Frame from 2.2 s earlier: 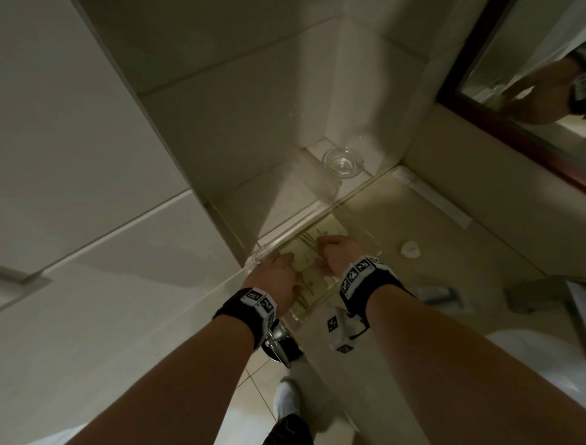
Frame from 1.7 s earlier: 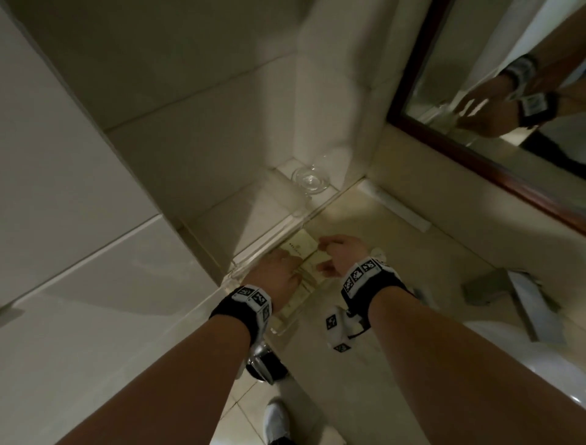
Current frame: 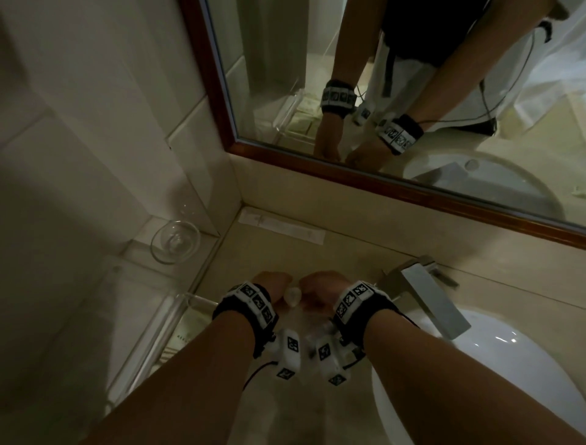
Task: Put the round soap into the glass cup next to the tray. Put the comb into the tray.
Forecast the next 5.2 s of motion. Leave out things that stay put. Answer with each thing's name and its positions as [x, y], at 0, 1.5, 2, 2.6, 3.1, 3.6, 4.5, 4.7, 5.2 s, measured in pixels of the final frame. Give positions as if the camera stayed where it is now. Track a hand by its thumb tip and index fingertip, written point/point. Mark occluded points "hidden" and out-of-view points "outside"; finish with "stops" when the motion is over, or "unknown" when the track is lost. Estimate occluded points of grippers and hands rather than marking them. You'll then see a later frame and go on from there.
round white soap: [292, 295] [166, 239] [182, 242] [178, 242] stops
left hand: [290, 276]/[281, 280] [163, 242]/[157, 240] [175, 231]/[169, 235] [179, 222]/[171, 218] [283, 177]/[278, 173] [566, 254]/[535, 238] unknown
right hand: [303, 290]/[300, 295] [221, 244]/[217, 244] [250, 241]/[250, 243] [283, 230]/[284, 234] [411, 217]/[406, 216] outside outside outside outside

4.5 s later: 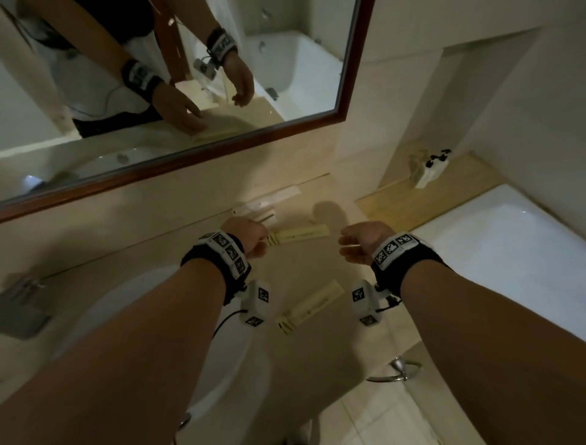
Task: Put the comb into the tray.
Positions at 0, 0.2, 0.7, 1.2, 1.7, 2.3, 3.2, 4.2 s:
small white packet with red and dark stripes: [267, 218] [267, 218] [267, 218] [267, 218] [261, 207] [95, 213] outside outside
right hand: [345, 232]/[341, 235] [338, 225]/[335, 229] [298, 204]/[297, 208] [281, 194]/[285, 202] [275, 193]/[274, 198] [95, 196]/[99, 197] outside outside

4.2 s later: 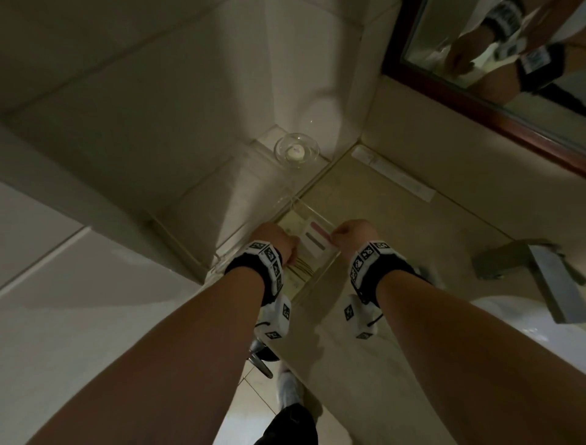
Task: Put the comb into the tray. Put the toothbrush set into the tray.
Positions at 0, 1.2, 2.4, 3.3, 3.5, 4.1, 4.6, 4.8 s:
translucent packet with dark toiletry item: [428, 277] [405, 283] [302, 248] [287, 276] [285, 277] [284, 281] [290, 279] [290, 279]
left hand: [300, 237]/[295, 256] [384, 291]/[364, 268] [265, 266]/[265, 267] [262, 300]/[253, 299] [257, 304]/[250, 300] [257, 304]/[256, 302] [273, 269]/[271, 273] [324, 220]/[318, 228]
right hand: [334, 232]/[335, 241] [455, 281]/[456, 270] [327, 231]/[329, 229] [306, 267]/[301, 263] [309, 267]/[306, 259] [318, 279]/[298, 275] [354, 267]/[331, 250] [412, 235]/[392, 221]

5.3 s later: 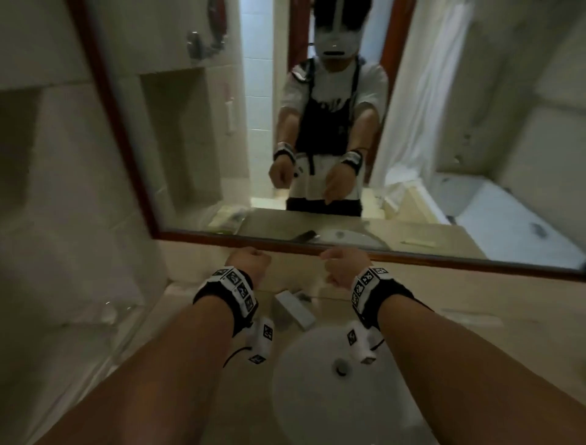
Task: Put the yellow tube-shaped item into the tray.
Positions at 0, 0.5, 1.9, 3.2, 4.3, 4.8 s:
long narrow yellow package: hidden outside outside [300, 286] [96, 406] [101, 405]
left hand: [272, 256]/[270, 265] [487, 319]/[485, 324] outside [280, 305]/[275, 304] outside outside
right hand: [331, 263]/[322, 259] outside/[574, 346] outside [329, 277]/[312, 267] [124, 367]/[115, 370] unknown

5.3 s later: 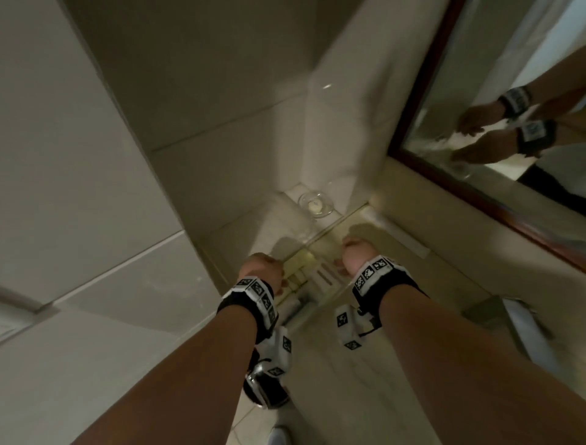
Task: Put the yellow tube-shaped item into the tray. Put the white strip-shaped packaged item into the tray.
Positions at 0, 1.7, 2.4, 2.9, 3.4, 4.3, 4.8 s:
long narrow yellow package: outside outside outside outside outside [301, 279] [291, 281]
left hand: [281, 261]/[283, 268] outside outside outside [572, 343]/[571, 329] [269, 301]/[266, 303] [265, 300]/[262, 300]
right hand: [342, 252]/[342, 244] outside outside outside outside [331, 271]/[328, 260] [320, 269]/[314, 258]

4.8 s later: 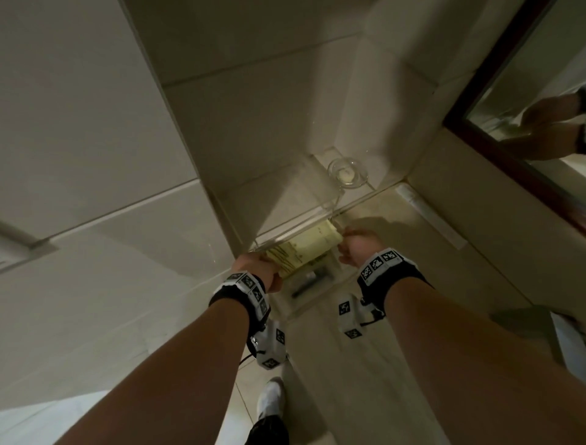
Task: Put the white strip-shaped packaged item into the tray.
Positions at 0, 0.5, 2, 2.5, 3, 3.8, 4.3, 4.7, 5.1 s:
long white strip packet: outside outside outside outside outside outside outside [581, 253] outside
left hand: [279, 268]/[276, 267] [300, 245]/[302, 250] unknown
right hand: [343, 244]/[338, 232] [395, 233]/[386, 228] outside outside outside outside outside outside outside

